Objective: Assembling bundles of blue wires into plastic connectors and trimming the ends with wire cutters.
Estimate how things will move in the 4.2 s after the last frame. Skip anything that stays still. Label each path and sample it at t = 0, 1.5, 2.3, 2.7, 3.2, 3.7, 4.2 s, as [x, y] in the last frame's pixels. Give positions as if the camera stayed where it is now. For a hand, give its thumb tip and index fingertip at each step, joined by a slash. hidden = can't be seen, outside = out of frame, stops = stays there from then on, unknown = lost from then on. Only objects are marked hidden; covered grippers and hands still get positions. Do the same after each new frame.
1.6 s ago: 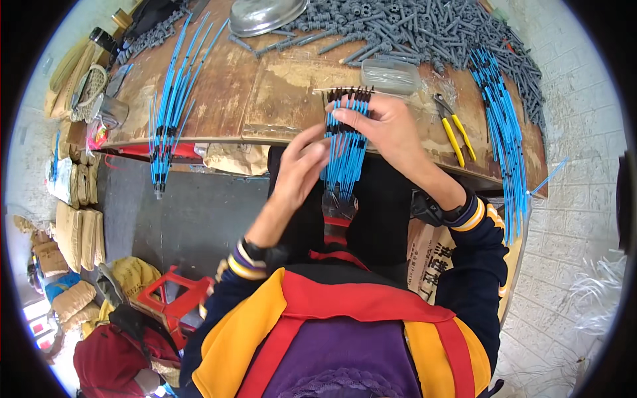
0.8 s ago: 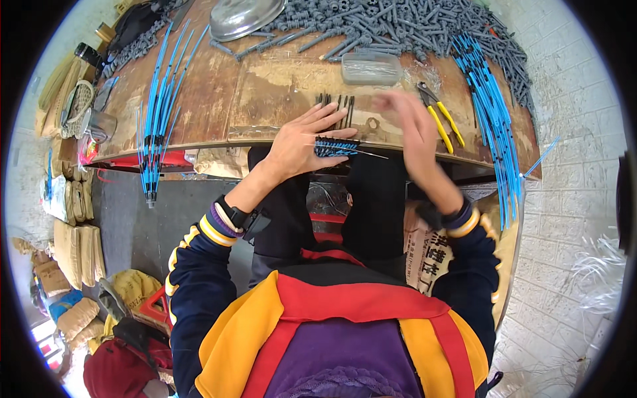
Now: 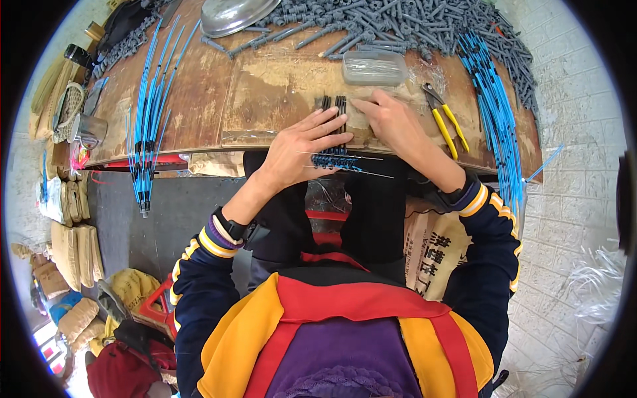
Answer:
bundle of blue ribs with black joints: [335, 158] [336, 158] [342, 161] [341, 152] [347, 170] [354, 178] [350, 176]
left hand: [330, 168]/[353, 135] [342, 171]/[363, 129] [327, 168]/[364, 139] [336, 161]/[354, 131] [352, 181]/[358, 139] [322, 178]/[331, 163] [322, 24]/[323, 13]
right hand: [368, 112]/[359, 101] [358, 105]/[345, 93] [364, 109]/[354, 94] [323, 174]/[319, 138] [332, 172]/[324, 153] [341, 171]/[335, 160] [336, 176]/[328, 165]

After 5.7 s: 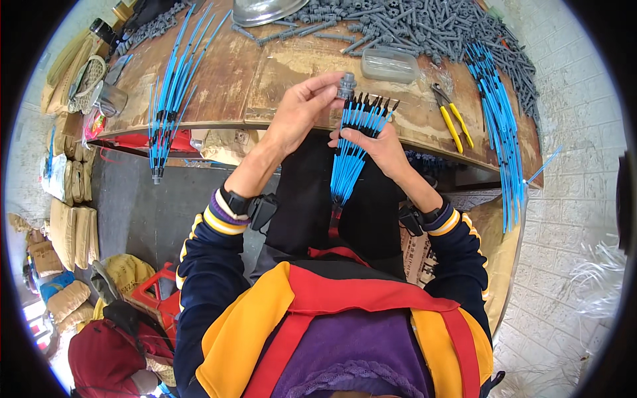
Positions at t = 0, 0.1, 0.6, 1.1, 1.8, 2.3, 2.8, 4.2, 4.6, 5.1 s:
bundle of blue ribs with black joints: [355, 147] [354, 148] [355, 147] [349, 147] [343, 146] [342, 150] [342, 158] [329, 167] [329, 173] [308, 187]
short gray plastic connector: [346, 87] [345, 88] [344, 86] [343, 81] [335, 84] [330, 95] [334, 103] [310, 107] [308, 113] [270, 138]
left hand: [336, 93]/[342, 77] [339, 101]/[342, 81] [342, 100]/[340, 77] [339, 94]/[338, 78] [328, 93]/[333, 78] [319, 100]/[332, 85] [325, 104]/[342, 88] [323, 117]/[321, 105] [315, 125]/[323, 111] [290, 144]/[285, 136]
right hand: [345, 132]/[339, 123] [344, 133]/[339, 126] [343, 135]/[342, 125] [352, 126]/[352, 120] [349, 122]/[344, 121] [344, 131]/[337, 129] [341, 141]/[335, 142] [330, 146]/[329, 145] [327, 152]/[323, 144] [311, 166]/[305, 156]

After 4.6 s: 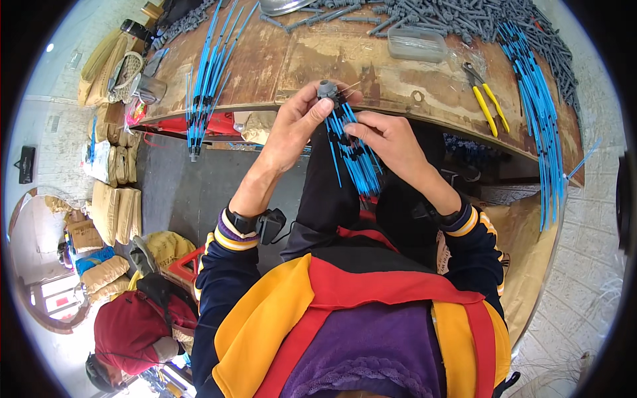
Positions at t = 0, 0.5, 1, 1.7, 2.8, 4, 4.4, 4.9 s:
bundle of blue ribs with black joints: [351, 149] [331, 163] [330, 166] [336, 149] [340, 172] [330, 148] [329, 143] [336, 151]
short gray plastic connector: [326, 91] [293, 116] [300, 120] [296, 100] [343, 132] [326, 101] [323, 97] [330, 105]
yellow-handled wire cutters: [484, 95] [484, 95] [484, 95] [479, 91] [381, 147] [379, 116] [378, 115] [384, 127]
left hand: [333, 101]/[342, 89] [311, 121]/[308, 114] [322, 137]/[322, 118] [323, 117]/[322, 112] [355, 149]/[349, 138] [343, 120]/[352, 103] [342, 116]/[351, 93] [349, 122]/[352, 104]
right hand: [350, 129]/[348, 122] [333, 142]/[328, 133] [332, 149]/[330, 136] [474, 99]/[490, 94] [391, 158]/[383, 139] [391, 141]/[390, 113] [392, 133]/[395, 109] [389, 140]/[393, 128]

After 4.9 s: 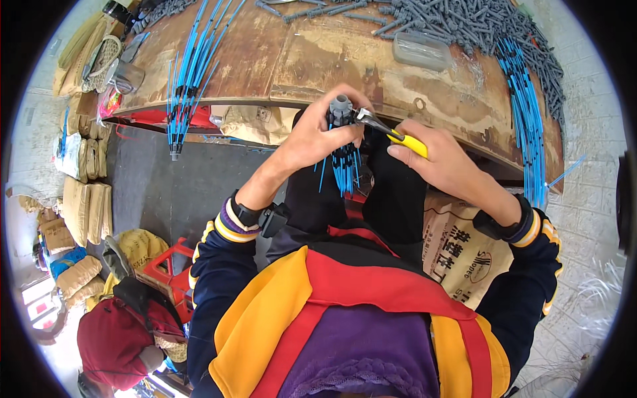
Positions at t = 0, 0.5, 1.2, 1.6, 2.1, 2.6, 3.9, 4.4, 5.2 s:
bundle of blue ribs with black joints: [343, 157] [347, 166] [337, 156] [340, 161] [342, 159] [344, 161] [347, 150] [350, 158] [348, 172]
short gray plastic connector: [340, 107] [350, 118] [317, 104] [323, 111] [330, 107] [335, 109] [346, 101] [345, 110] [342, 129]
yellow-handled wire cutters: [400, 138] [414, 151] [399, 143] [390, 150] [406, 147] [400, 142] [408, 138] [410, 140] [408, 164]
left hand: [359, 128]/[364, 109] [368, 142]/[366, 132] [348, 122]/[345, 109] [359, 145]/[356, 126] [364, 138]/[366, 115] [369, 145]/[369, 119] [373, 141]/[385, 112] [373, 148]/[380, 117] [373, 162]/[360, 144]
right hand: [398, 150]/[400, 136] [409, 156]/[413, 168] [399, 153]/[392, 139] [388, 158]/[379, 145] [417, 157]/[402, 128] [412, 155]/[394, 114] [414, 167]/[422, 139] [404, 157]/[420, 133] [397, 173]/[414, 189]

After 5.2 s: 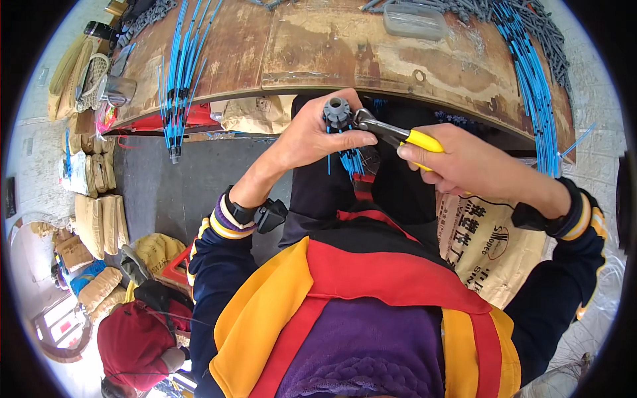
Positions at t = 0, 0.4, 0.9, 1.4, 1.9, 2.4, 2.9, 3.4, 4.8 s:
bundle of blue ribs with black joints: [348, 155] [346, 154] [335, 136] [386, 124] [409, 127] [338, 171] [348, 176] [359, 179] [357, 131]
short gray plastic connector: [336, 110] [333, 108] [302, 79] [224, 91] [355, 217] hidden hidden hidden hidden
yellow-handled wire cutters: [410, 140] [408, 135] [418, 86] [479, 81] stops
left hand: [373, 142]/[358, 124] [366, 139]/[361, 122] [341, 86]/[332, 84] [216, 68]/[233, 79] [314, 130]/[320, 113] [321, 200]/[329, 186] [333, 183]/[335, 182] [341, 173]/[345, 175] [342, 168]/[343, 166]
right hand: [399, 152]/[420, 167] [396, 150]/[419, 155] [412, 101]/[434, 81] [387, 176]/[376, 141] [416, 150]/[415, 130] [346, 196]/[344, 177] [360, 188]/[349, 177] [372, 184]/[362, 174] [454, 26]/[446, 21]

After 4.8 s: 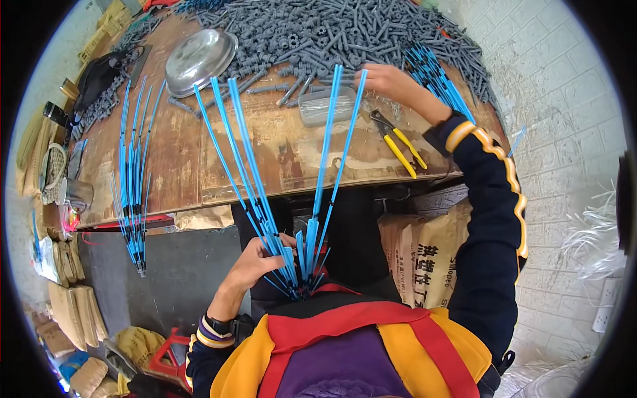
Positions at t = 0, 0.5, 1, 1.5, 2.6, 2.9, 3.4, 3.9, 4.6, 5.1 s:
bundle of blue ribs with black joints: [294, 224] [306, 251] [319, 285] [331, 283] [313, 281] [317, 267] [301, 280] [305, 276] [299, 252] [310, 240]
gray notched plastic connector tube: hidden [303, 257] [312, 287] [319, 285] [303, 292] [310, 279] [303, 301] [309, 294] [303, 264] [310, 253]
left hand: [287, 261]/[288, 257] [303, 288]/[305, 274] [311, 312]/[306, 299] [318, 311]/[318, 294] [311, 305]/[306, 284] [309, 299]/[305, 277] [285, 303]/[288, 288] [298, 296]/[296, 288] [305, 285]/[290, 269] [309, 267]/[292, 249]
right hand: [369, 90]/[361, 87] [322, 238]/[317, 231] [310, 280]/[306, 275] [320, 278]/[315, 273] [324, 269]/[310, 266] [311, 292]/[309, 265] [309, 313]/[303, 293] [317, 305]/[307, 288] [303, 273]/[300, 258] [312, 263]/[310, 249]

